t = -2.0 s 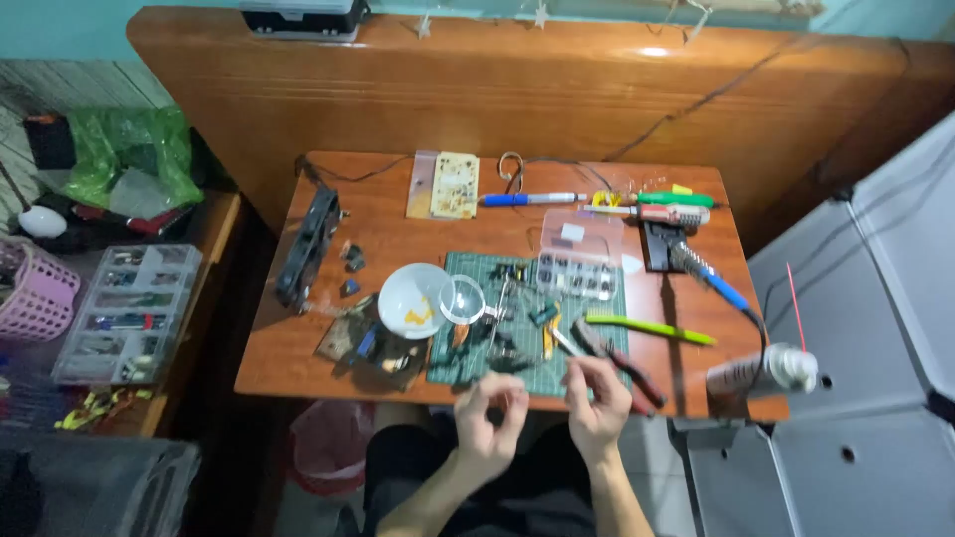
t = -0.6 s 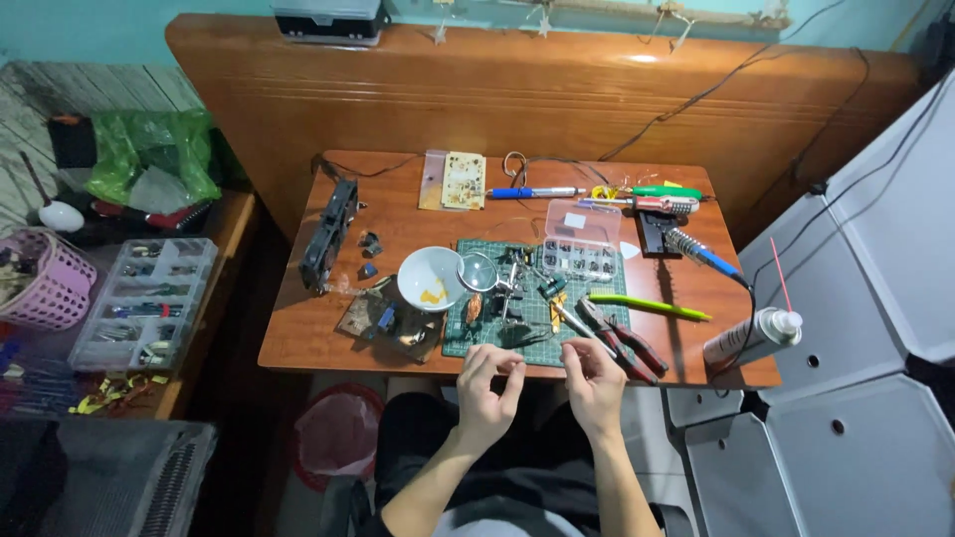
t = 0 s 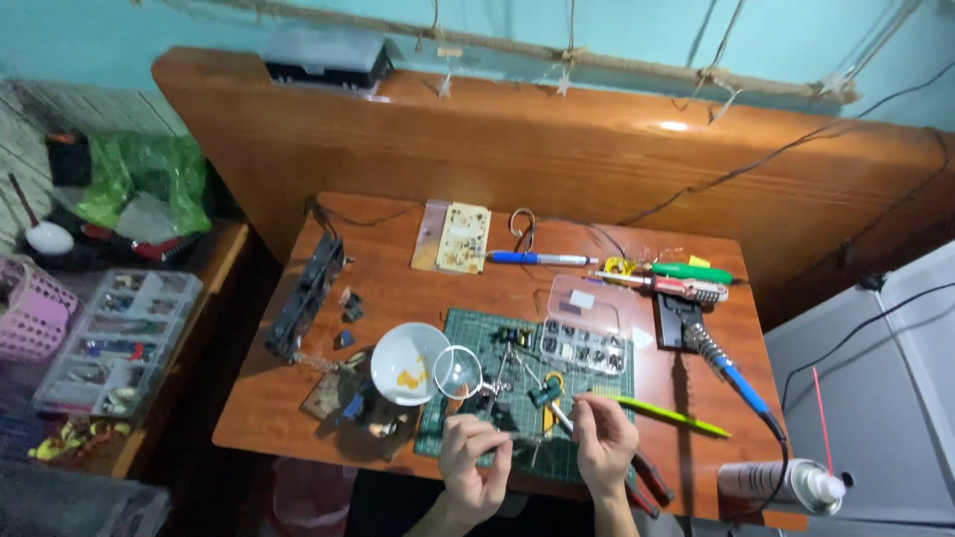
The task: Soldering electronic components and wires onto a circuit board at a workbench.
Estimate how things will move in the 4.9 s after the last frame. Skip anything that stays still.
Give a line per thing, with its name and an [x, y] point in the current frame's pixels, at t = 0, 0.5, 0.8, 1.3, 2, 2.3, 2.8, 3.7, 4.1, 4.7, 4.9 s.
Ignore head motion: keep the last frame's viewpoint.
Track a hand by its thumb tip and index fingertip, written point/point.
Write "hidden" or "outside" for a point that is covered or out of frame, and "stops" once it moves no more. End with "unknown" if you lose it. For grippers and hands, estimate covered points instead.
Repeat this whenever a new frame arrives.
left hand: [504, 442]/[506, 438] [500, 474]/[500, 468] [498, 470]/[496, 461] [506, 470]/[504, 465] [515, 473]/[516, 467] [497, 491]/[498, 485] [502, 450]/[501, 437] [497, 433]/[503, 429] [494, 439]/[491, 428] [497, 447]/[487, 449] [494, 443]/[479, 459]
right hand: [583, 404]/[575, 399] [575, 451]/[566, 445] [571, 443]/[561, 437] [570, 432]/[564, 437] [574, 419]/[566, 416] [568, 434]/[560, 431] [568, 440]/[562, 435] [570, 442]/[565, 437] [573, 441]/[570, 435] [549, 456]/[558, 461] [547, 451]/[559, 460]

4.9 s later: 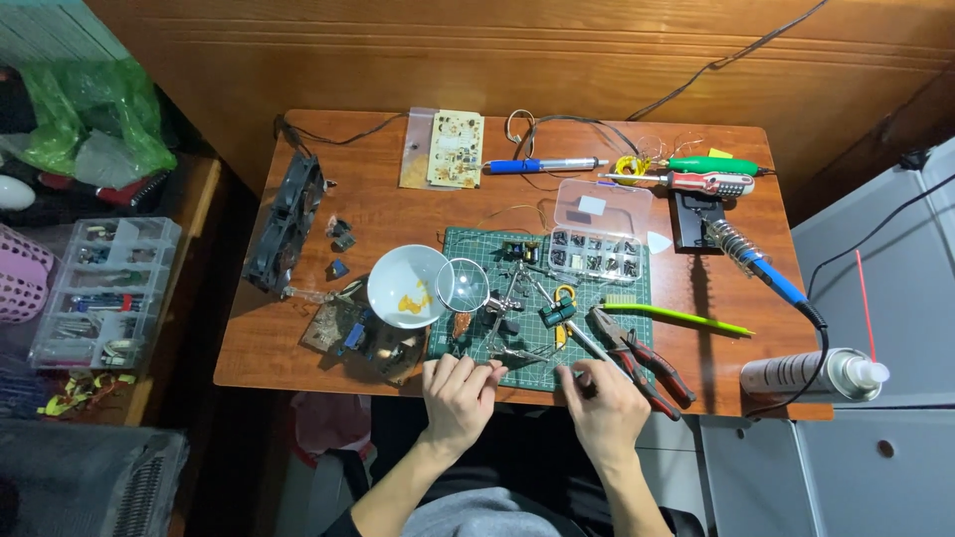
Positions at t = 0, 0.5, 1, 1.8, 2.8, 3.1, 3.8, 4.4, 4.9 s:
left hand: [503, 363]/[488, 379] [489, 358]/[478, 375] [493, 360]/[482, 376] [486, 400]/[465, 424] [497, 390]/[497, 390] [488, 389]/[490, 389] [431, 334]/[422, 325] [456, 351]/[451, 353] [484, 370]/[481, 368]
right hand: [559, 366]/[573, 374] [574, 365]/[587, 344] [583, 371]/[597, 411] [591, 399]/[583, 395] [542, 403]/[557, 367] [541, 406]/[548, 382] [549, 402]/[547, 395] [594, 371]/[598, 361] [592, 355]/[599, 360]

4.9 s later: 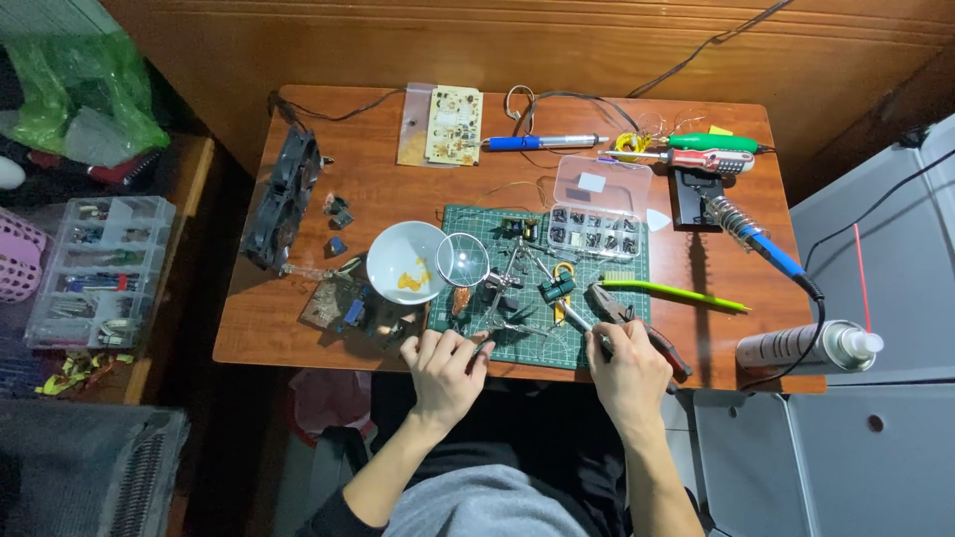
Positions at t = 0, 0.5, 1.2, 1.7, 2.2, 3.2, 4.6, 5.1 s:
black curved tweezers: [482, 339] [482, 339] [482, 339] [482, 339] [482, 339] [423, 359] [406, 275] [404, 277]
silver craft knife: [579, 319] [582, 319] [619, 274] [625, 265] [637, 271] stops
left hand: [484, 346]/[481, 344] [476, 335]/[471, 340] [497, 339]/[491, 340] [500, 338]/[496, 338] [494, 339]/[488, 342] [421, 370]/[425, 348] [396, 284]/[401, 289] [400, 284]/[403, 289]
right hand: [591, 331]/[598, 336] [592, 340]/[599, 342] [642, 288]/[646, 287] [652, 274]/[654, 272] [619, 320]/[620, 301] [553, 363]/[556, 359] [511, 388]/[514, 395] [451, 372]/[456, 377]

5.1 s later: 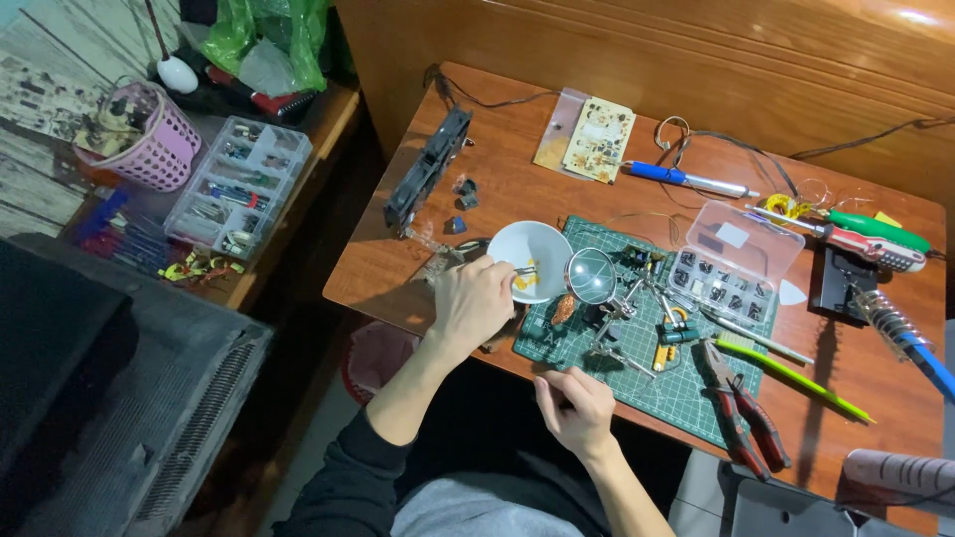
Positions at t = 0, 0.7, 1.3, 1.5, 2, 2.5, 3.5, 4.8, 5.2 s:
black curved tweezers: [519, 272] [520, 277] [520, 267] [523, 267] [522, 267] [522, 268] [526, 266] [526, 294] [571, 327]
left hand: [509, 276]/[509, 282] [509, 278]/[514, 280] [506, 266]/[504, 278] [509, 266]/[508, 278] [509, 269]/[512, 275] [510, 269]/[513, 276] [514, 268]/[520, 268] [502, 302]/[510, 287] [571, 331]/[582, 321]
right hand: [539, 376]/[541, 383] [534, 378]/[539, 384] [532, 379]/[536, 382] [532, 379]/[534, 382] [529, 380]/[532, 381] [528, 378]/[533, 380] [528, 378]/[534, 382] [539, 393]/[542, 396] [576, 419]/[573, 426]

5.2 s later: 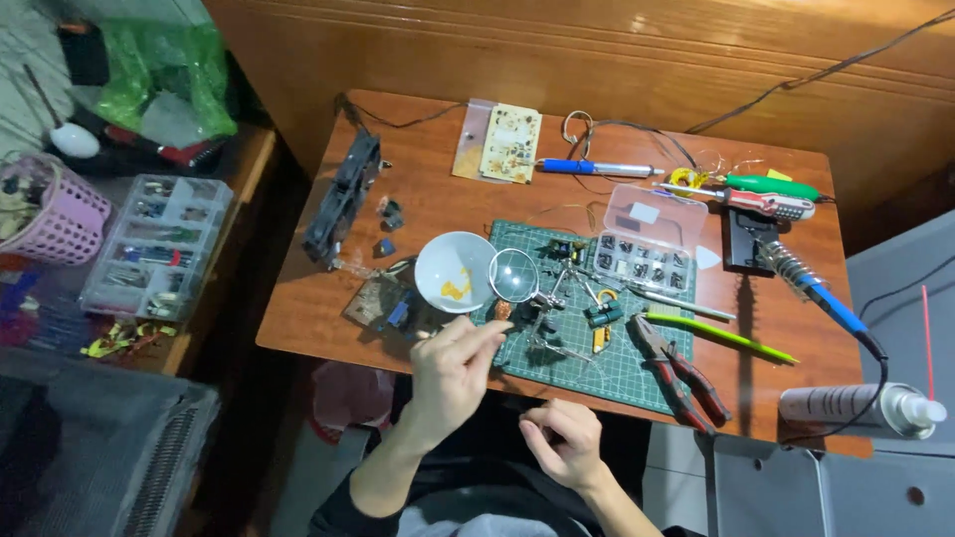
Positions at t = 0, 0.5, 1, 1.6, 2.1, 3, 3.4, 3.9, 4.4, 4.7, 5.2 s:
black curved tweezers: [497, 331] [550, 336] [552, 384] [532, 387] [530, 392] [585, 380] [581, 376] [584, 372] [585, 374] [584, 369] [580, 368]
red-handled pliers: [675, 367] [675, 367] [680, 356] [711, 359] stops
left hand: [499, 335]/[507, 323] [537, 343]/[544, 329] [535, 393]/[541, 382] [521, 396]/[527, 384] [523, 400]/[529, 387] [571, 387]/[580, 377] [566, 383]/[576, 373] [569, 377]/[580, 367] [573, 379]/[585, 370] [569, 370]/[583, 369] [565, 371]/[580, 367]
right hand: [524, 418]/[524, 425] [582, 414]/[579, 415] [656, 372]/[676, 351] [662, 333]/[663, 331] [658, 319]/[660, 324] [628, 376]/[618, 375] [619, 372]/[613, 369] [618, 369]/[615, 364] [622, 373]/[617, 368] [614, 369]/[612, 366] [614, 367]/[610, 359]

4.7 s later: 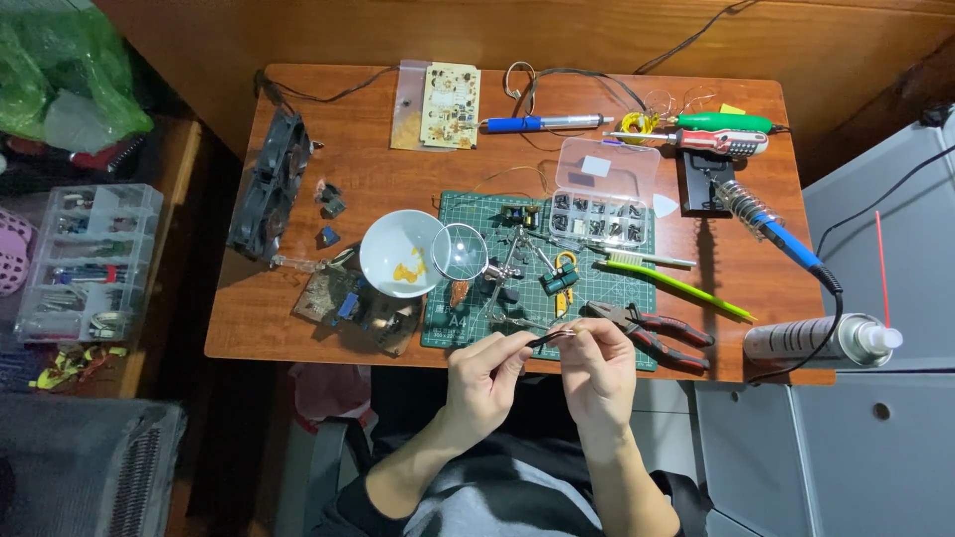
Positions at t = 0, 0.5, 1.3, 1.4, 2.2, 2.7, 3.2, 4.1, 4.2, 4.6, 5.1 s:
black curved tweezers: [542, 340] [538, 339] [536, 342] [536, 342] [534, 342] [533, 343] [535, 342] [522, 332] [523, 331] [563, 345] [575, 344]
left hand: [527, 343]/[541, 340] [523, 344]/[538, 339] [523, 345]/[537, 340] [523, 346]/[537, 341] [520, 347]/[535, 344] [516, 343]/[535, 342] [518, 344]/[536, 345] [510, 346]/[518, 331] [509, 344]/[517, 331] [549, 356]/[558, 344] [562, 356]/[571, 346]
right hand: [576, 334]/[574, 330] [576, 331]/[572, 324] [555, 335]/[561, 328] [558, 335]/[565, 329] [555, 334]/[564, 332] [550, 335]/[561, 333] [548, 336]/[560, 333] [617, 338]/[624, 328] [693, 355]/[699, 349] [842, 366]/[903, 376] [829, 335]/[894, 328]

